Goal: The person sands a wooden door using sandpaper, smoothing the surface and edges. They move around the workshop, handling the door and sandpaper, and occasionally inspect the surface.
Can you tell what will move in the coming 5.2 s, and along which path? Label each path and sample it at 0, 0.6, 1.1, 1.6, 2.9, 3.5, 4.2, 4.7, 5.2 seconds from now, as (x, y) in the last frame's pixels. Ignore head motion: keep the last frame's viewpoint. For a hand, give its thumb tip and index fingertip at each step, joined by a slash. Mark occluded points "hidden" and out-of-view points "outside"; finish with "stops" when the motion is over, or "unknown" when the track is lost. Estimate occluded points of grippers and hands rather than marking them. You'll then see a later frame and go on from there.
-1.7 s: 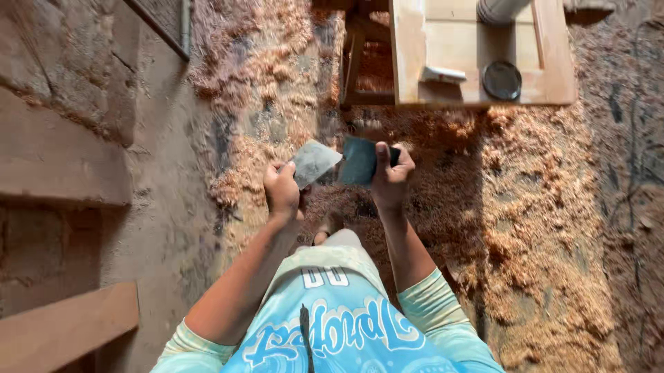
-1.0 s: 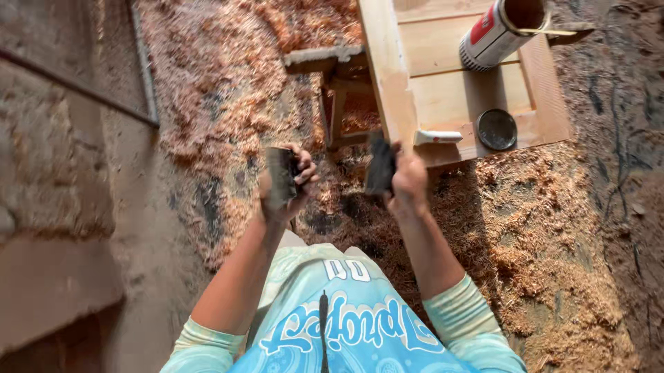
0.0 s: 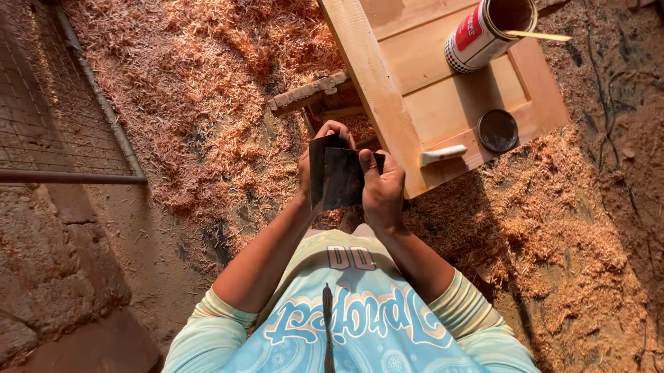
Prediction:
metal putty scraper: (319, 166) (322, 166) (320, 162) (312, 187) (320, 168) (340, 154) (333, 164) (328, 155) (283, 175)
dark metal putty scraper: (347, 177) (349, 162) (374, 145) (368, 168) (364, 157) (377, 161) (387, 156) (337, 141) (317, 176)
left hand: (328, 132)/(342, 139) (332, 122)/(344, 127) (334, 139)/(345, 126) (332, 160)/(350, 133) (302, 168)/(307, 159) (323, 150)/(329, 146) (325, 153)/(336, 147) (326, 184)/(318, 159) (275, 173)/(278, 173)
right hand: (363, 153)/(361, 172) (373, 130)/(367, 151) (394, 117)/(380, 139) (363, 138)/(359, 154) (372, 163)/(371, 147) (383, 170)/(378, 152) (392, 146)/(393, 141) (340, 139)/(336, 132) (322, 168)/(306, 162)

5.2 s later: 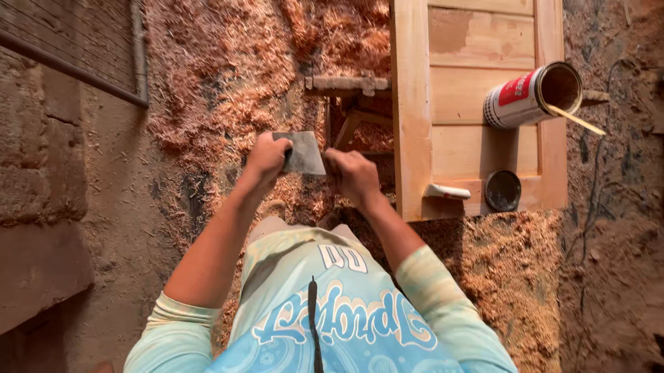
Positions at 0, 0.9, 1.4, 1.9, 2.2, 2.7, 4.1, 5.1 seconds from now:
metal putty scraper: (298, 152) (301, 159) (319, 173) (326, 152) (332, 174) (334, 141) (331, 147) (367, 183)
dark metal putty scraper: (331, 166) (329, 151) (352, 170) (325, 187) (401, 141) (375, 189) (350, 171) (392, 207)
left hand: (290, 147)/(293, 149) (296, 153)/(301, 157) (316, 163)/(325, 163) (340, 159)/(345, 162) (341, 165)/(342, 170) (327, 125)/(328, 129) (315, 124)/(323, 122) (359, 191)/(364, 182)
right hand: (339, 161)/(326, 148) (340, 160)/(338, 146) (355, 177)/(351, 162) (331, 211)/(329, 200) (408, 143)/(405, 127) (384, 177)/(384, 176) (358, 173)/(354, 169) (394, 223)/(397, 221)

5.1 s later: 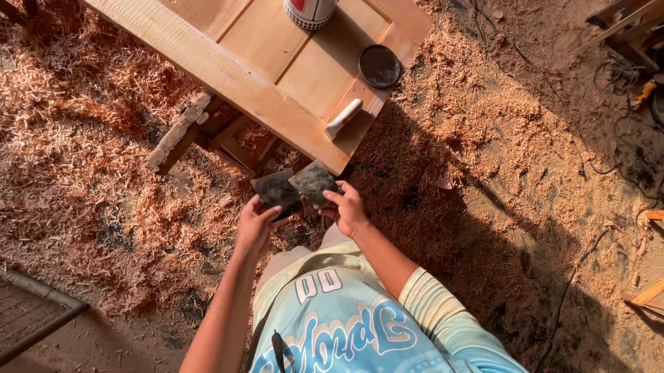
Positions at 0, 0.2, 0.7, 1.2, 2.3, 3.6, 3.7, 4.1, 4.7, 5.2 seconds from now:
metal putty scraper: (276, 193) (303, 178) (333, 143) (318, 146) (312, 132) outside outside outside (262, 197) (241, 317)
dark metal putty scraper: (314, 183) (309, 176) (336, 142) (320, 143) (313, 130) outside outside outside (261, 195) (240, 315)
round metal can lid: (380, 66) (380, 66) (378, 69) (361, 54) outside outside outside outside (268, 186) (229, 320)
red and white filler can: (310, 10) (310, 10) (310, 10) (310, 10) (310, 10) (310, 10) outside (331, 6) (271, 176) (238, 306)
white hardener tube: (343, 118) (343, 118) (343, 118) (343, 118) (343, 118) (343, 118) outside (338, 9) (277, 162) (251, 282)
wooden stir stick: outside outside outside outside outside outside outside outside (319, 169) (245, 304)
left hand: (277, 206)/(274, 193) (312, 189)/(308, 183) (334, 147)/(328, 146) (319, 148)/(314, 147) (310, 136)/(305, 133) outside outside outside (263, 212)/(250, 211) (241, 329)/(241, 322)
right hand: (328, 192)/(330, 187) (318, 190)/(318, 191) (370, 89)/(387, 60) (352, 70)/(344, 31) (332, 43)/(332, 29) outside outside outside (256, 134)/(264, 155) (212, 288)/(224, 291)

